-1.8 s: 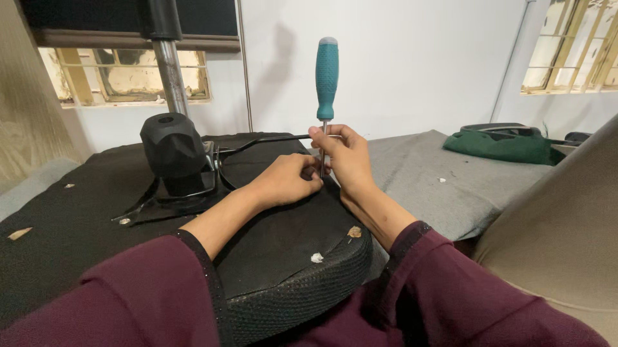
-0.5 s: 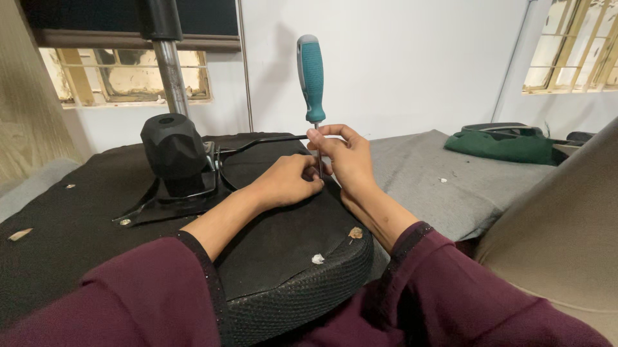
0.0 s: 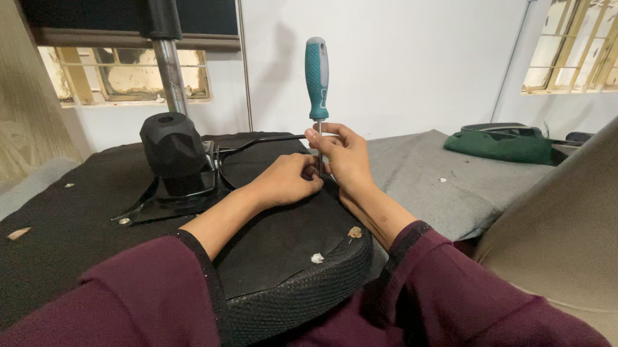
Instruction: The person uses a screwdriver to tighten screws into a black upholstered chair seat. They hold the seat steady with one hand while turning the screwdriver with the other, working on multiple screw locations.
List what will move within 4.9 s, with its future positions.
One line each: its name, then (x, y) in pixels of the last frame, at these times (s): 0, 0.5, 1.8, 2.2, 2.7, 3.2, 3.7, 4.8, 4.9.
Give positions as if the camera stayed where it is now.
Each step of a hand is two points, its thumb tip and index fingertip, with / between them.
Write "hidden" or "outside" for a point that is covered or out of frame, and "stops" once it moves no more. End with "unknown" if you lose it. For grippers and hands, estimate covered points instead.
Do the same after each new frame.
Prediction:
teal and gray screwdriver: (318, 101) (323, 103) (332, 103) (325, 102) (317, 102) (321, 102) (315, 103) (318, 101) (322, 102)
right hand: (312, 134)/(316, 130) (314, 129)/(314, 141) (317, 131)/(321, 142) (322, 131)/(315, 134) (322, 133)/(320, 136) (321, 131)/(314, 138) (315, 132)/(308, 133) (318, 129)/(308, 133) (314, 128)/(313, 137)

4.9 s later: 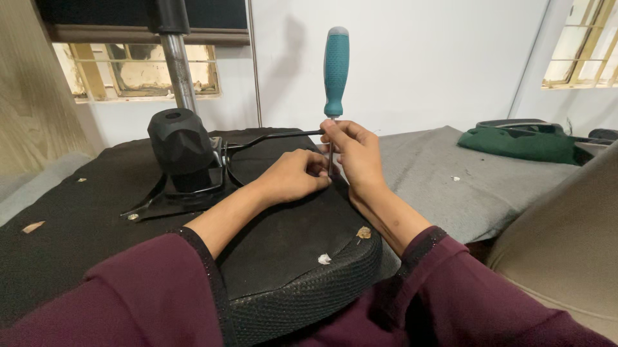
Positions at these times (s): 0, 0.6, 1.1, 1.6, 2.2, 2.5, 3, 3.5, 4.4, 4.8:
left hand: (328, 180)/(328, 172) (326, 180)/(328, 172) (325, 179)/(329, 173) (327, 180)/(325, 174) (326, 181)/(329, 172) (326, 182)/(326, 176) (327, 182)/(328, 172) (328, 182)/(330, 174) (330, 164)/(325, 163) (330, 163)/(338, 160)
right hand: (326, 124)/(324, 134) (326, 124)/(319, 133) (332, 128)/(324, 135) (324, 133)/(330, 135) (325, 136)/(329, 133) (334, 130)/(322, 133) (334, 131)/(327, 131) (322, 133)/(329, 133) (328, 129)/(329, 140) (340, 129)/(330, 135)

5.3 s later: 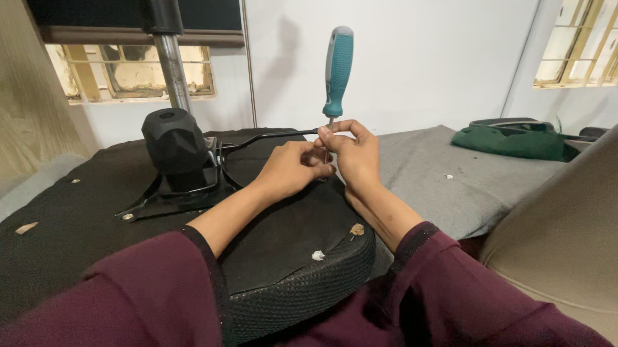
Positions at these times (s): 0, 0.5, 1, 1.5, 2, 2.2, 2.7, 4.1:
teal and gray screwdriver: (334, 97) (346, 101) (355, 106) (345, 96) (334, 96) (322, 96) (331, 98) (332, 98)
right hand: (322, 128)/(327, 130) (325, 127)/(322, 132) (334, 117)/(324, 124) (330, 116)/(320, 123) (331, 126)/(320, 127) (323, 124)/(319, 124) (330, 124)/(323, 122) (325, 128)/(322, 121)

